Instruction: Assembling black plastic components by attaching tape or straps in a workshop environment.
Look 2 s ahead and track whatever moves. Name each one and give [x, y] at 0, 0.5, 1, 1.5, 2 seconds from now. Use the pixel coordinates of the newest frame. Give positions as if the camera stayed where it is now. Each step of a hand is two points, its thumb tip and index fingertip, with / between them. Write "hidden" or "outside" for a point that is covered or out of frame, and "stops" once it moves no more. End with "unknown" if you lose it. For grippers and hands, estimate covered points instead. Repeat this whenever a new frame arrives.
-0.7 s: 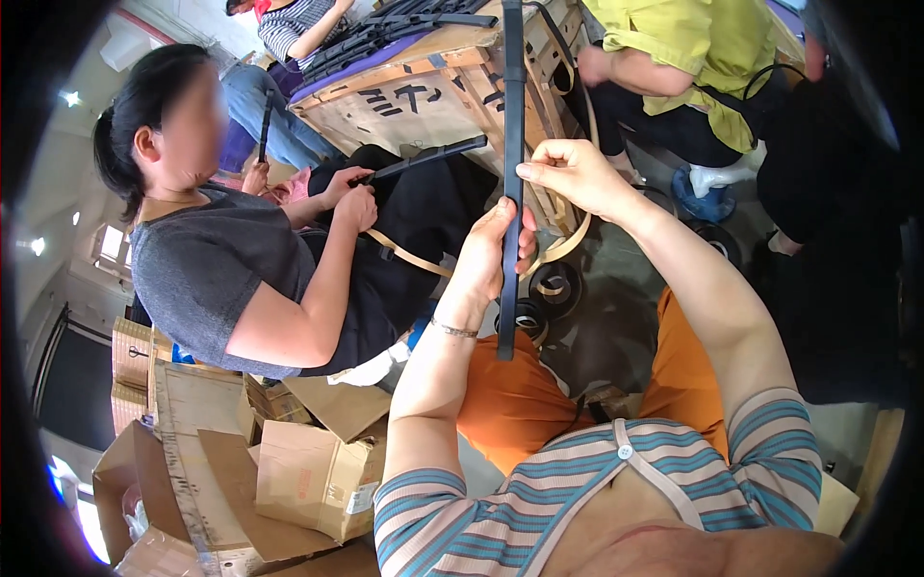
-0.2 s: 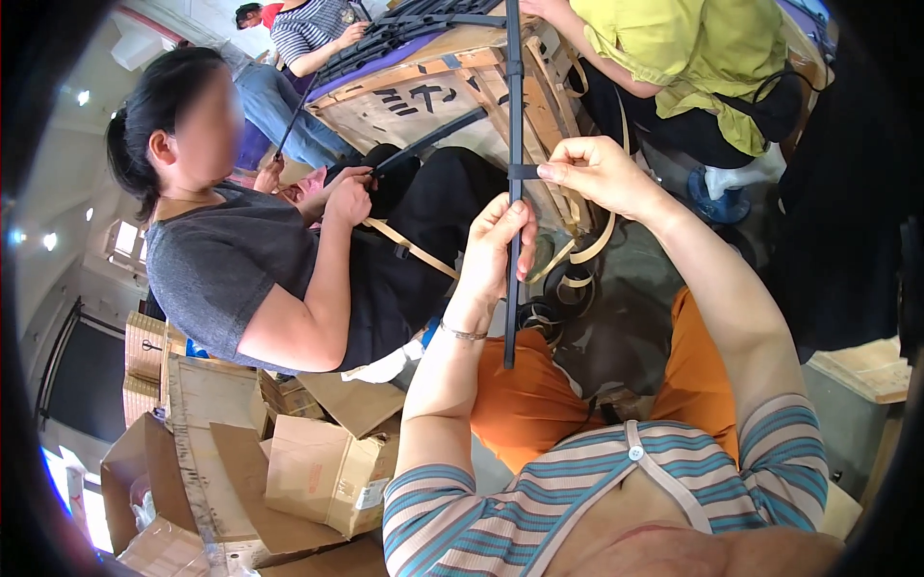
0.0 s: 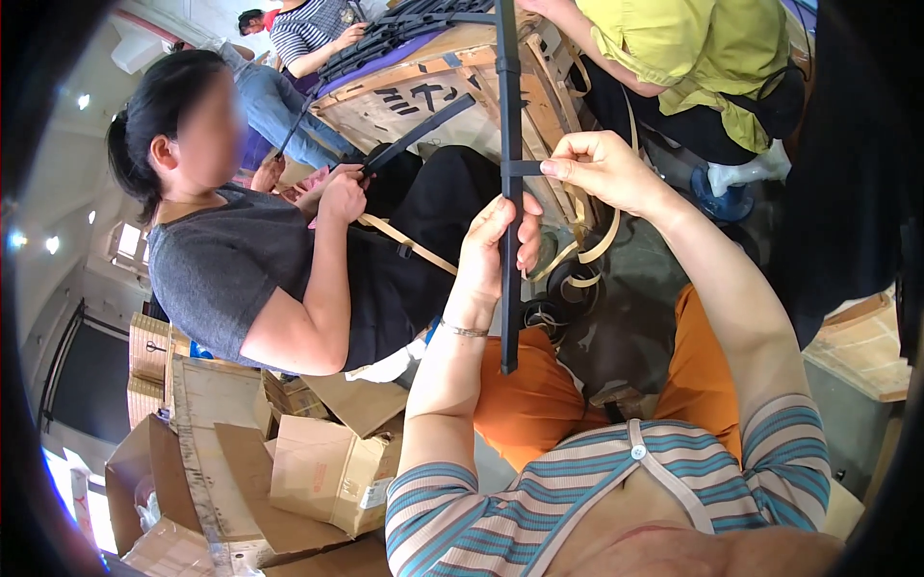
long black plastic bar: [511, 170] [505, 172] [485, 167] [480, 174] [491, 179]
left hand: [503, 198]/[532, 210] [493, 193]/[523, 197] [480, 186]/[503, 177] [466, 187]/[503, 178] [483, 186]/[500, 191]

